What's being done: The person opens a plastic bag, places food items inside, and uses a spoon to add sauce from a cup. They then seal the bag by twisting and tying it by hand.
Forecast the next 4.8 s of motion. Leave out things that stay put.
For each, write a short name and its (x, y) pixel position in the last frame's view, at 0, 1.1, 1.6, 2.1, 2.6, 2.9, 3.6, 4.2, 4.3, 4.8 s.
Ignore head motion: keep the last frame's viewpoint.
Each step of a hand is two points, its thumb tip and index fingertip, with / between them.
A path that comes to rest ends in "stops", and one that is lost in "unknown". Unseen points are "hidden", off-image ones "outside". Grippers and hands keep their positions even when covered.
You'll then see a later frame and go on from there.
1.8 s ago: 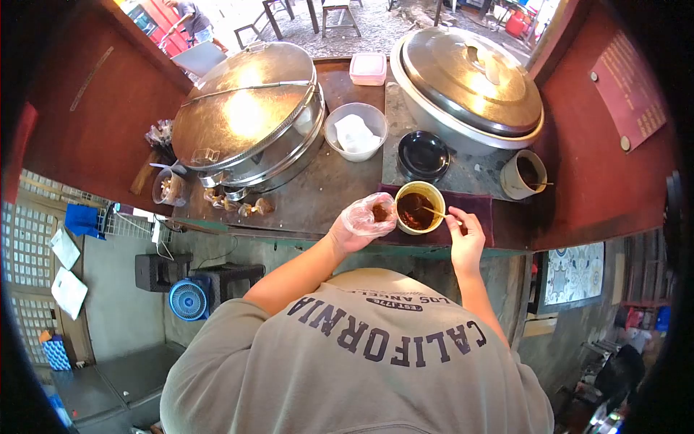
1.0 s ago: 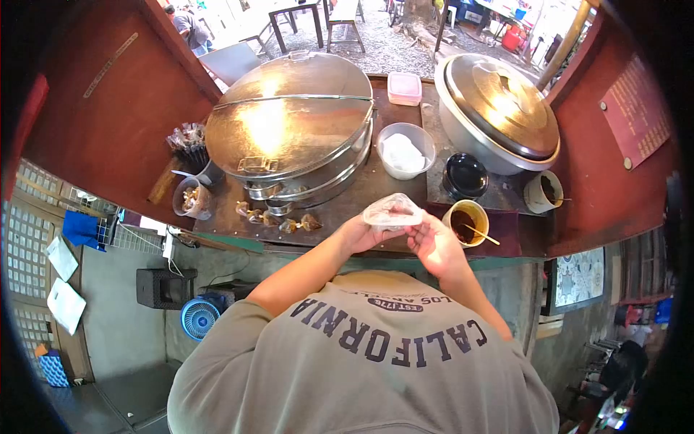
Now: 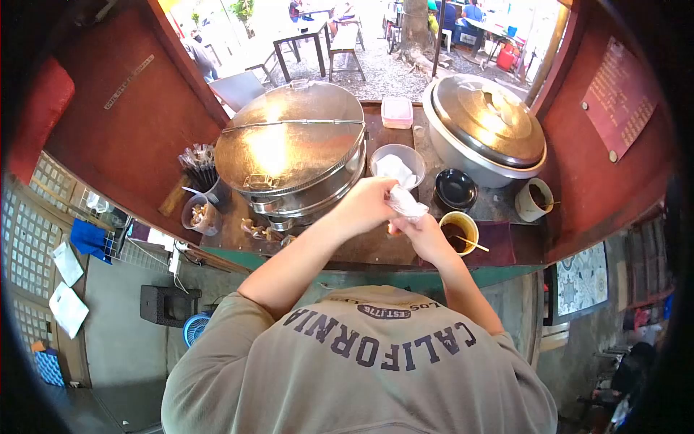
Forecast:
clear plastic bag with sauce: (406, 205) (413, 191) (395, 185) (376, 198) (371, 195) (357, 201) (369, 263) (366, 264) (369, 229) (383, 237)
left hand: (397, 213)/(399, 198) (425, 195)/(423, 171) (405, 185)/(402, 172) (390, 186)/(385, 173) (369, 181)/(356, 156) (398, 244)/(406, 225) (376, 220)/(388, 226) (386, 254)/(371, 268) (384, 248)/(369, 255) (391, 256)/(371, 259)
right hand: (393, 221)/(391, 216) (394, 227)/(390, 206) (397, 215)/(398, 238) (385, 231)/(384, 241) (392, 219)/(398, 239) (402, 223)/(405, 241) (389, 238)/(388, 243) (393, 258)/(395, 262) (395, 255)/(397, 259) (389, 256)/(389, 252)

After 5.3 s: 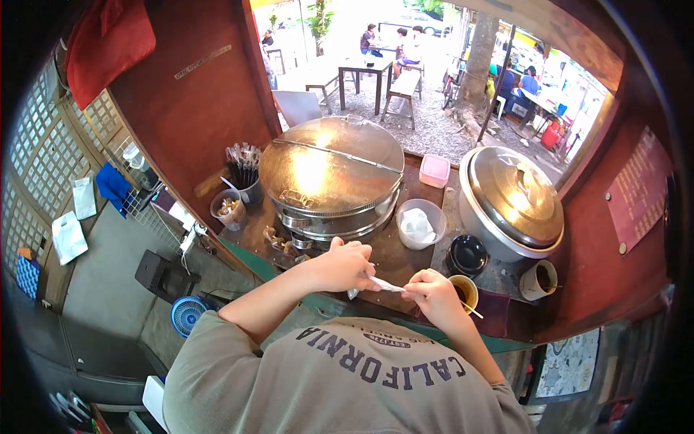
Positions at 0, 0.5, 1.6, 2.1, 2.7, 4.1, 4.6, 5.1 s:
clear plastic bag with sauce: (384, 285) (393, 274) (379, 293) (374, 291) (385, 293) (399, 274) (406, 281) (440, 275)
left hand: (376, 293)/(364, 286) (398, 282)/(403, 289) (386, 314)/(392, 299) (383, 305)/(378, 289) (382, 303)/(377, 289) (393, 280)/(385, 277) (407, 290)/(410, 292) (422, 293)/(428, 291)
right hand: (406, 297)/(406, 294) (386, 261)/(387, 255) (398, 337)/(382, 312) (403, 333)/(381, 296) (389, 295)/(396, 285) (403, 276)/(404, 268) (412, 283)/(414, 276) (429, 287)/(428, 283)

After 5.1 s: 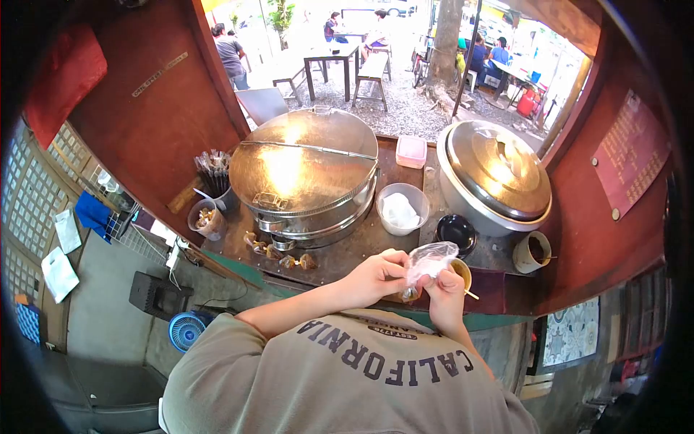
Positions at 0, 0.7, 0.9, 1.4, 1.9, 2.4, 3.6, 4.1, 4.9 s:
clear plastic bag with sauce: (427, 266) (442, 282) (449, 283) (428, 272) (422, 284) (400, 267) (342, 245) stops
left hand: (411, 286)/(417, 283) (405, 300)/(407, 301) (403, 308)/(399, 310) (385, 296)/(386, 294) (377, 309)/(379, 304) (365, 293)/(366, 286) (312, 271)/(316, 268) (325, 271)/(330, 268) (392, 203)/(389, 200)
right hand: (417, 279)/(416, 274) (411, 291)/(408, 291) (415, 289)/(414, 288) (394, 292)/(393, 278) (385, 297)/(384, 298) (373, 285)/(375, 282) (409, 211)/(409, 206) (416, 181)/(416, 182) (414, 191)/(419, 192)

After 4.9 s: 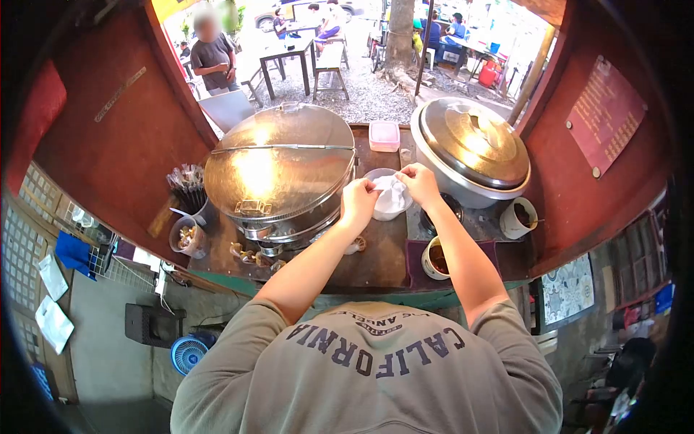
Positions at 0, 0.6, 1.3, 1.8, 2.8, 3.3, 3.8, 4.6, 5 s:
empty clear plastic bag: (390, 190) (396, 189) (418, 182) (418, 187) (474, 228) (431, 253) (600, 243) (533, 263) (401, 242)
bunch of white plastic bags: (387, 202) (383, 191) (394, 190) (389, 188) (391, 202) (384, 195) stops
left hand: (376, 190)/(373, 187) (405, 209)/(395, 195) (422, 185)/(424, 176) (404, 195)/(401, 183) (402, 197)/(400, 189) (419, 243)/(429, 232) (390, 253)/(404, 262) (451, 272)/(461, 253) (389, 243)/(394, 246)
right hand: (397, 175)/(401, 175) (406, 182)/(409, 184) (442, 171)/(442, 174) (431, 178)/(428, 180) (506, 220)/(500, 220) (458, 220)/(456, 226) (636, 242)/(630, 236) (488, 245)/(487, 243) (414, 221)/(416, 224)

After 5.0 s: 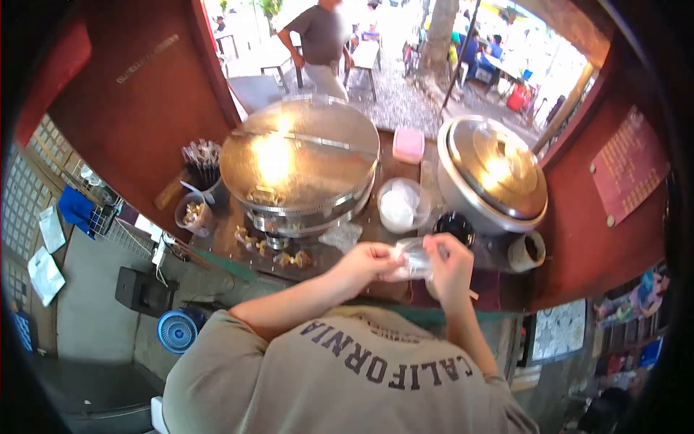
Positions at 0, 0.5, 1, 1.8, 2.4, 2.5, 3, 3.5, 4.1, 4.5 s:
empty clear plastic bag: (412, 259) (406, 254) (397, 261) (388, 279) (375, 276) (372, 278) (378, 255) (390, 270) (386, 260) (396, 263)
left hand: (400, 259)/(405, 262) (396, 255)/(401, 258) (384, 244)/(385, 249) (390, 272)/(386, 273) (370, 254)/(369, 250) (373, 249)/(371, 247) (365, 266)/(360, 264) (363, 262)/(371, 247) (375, 261)/(382, 249) (378, 255)/(375, 242)
right hand: (430, 241)/(431, 244) (421, 236)/(423, 239) (411, 245)/(431, 235) (379, 283)/(386, 258) (393, 297)/(392, 298) (376, 311)/(383, 299) (391, 280)/(395, 274) (406, 275)/(406, 273) (401, 278)/(409, 277) (406, 280)/(420, 273)

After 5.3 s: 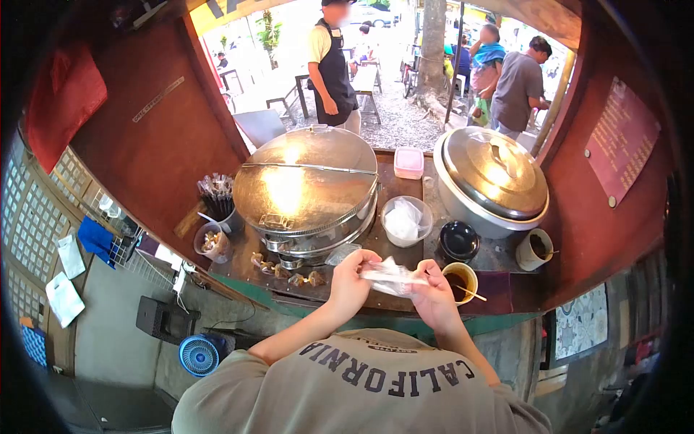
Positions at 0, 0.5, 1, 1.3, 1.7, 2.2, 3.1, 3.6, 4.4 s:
empty clear plastic bag: (391, 278) (404, 277) (392, 302) (399, 301) (407, 296) (404, 277) (398, 267) (404, 284) (414, 278)
left hand: (367, 272)/(376, 261) (387, 297)/(392, 280) (392, 289)/(407, 272) (401, 282)/(412, 273) (406, 283)/(411, 279) (404, 261)/(417, 261) (401, 254)/(410, 252) (411, 287)/(418, 274) (423, 270)/(430, 270)
right hand: (414, 288)/(419, 271) (416, 271)/(420, 263) (402, 297)/(403, 282) (405, 296)/(409, 279) (408, 296)/(416, 272) (419, 276)/(424, 252) (420, 281)/(419, 273) (410, 292)/(411, 284) (420, 309)/(423, 297)

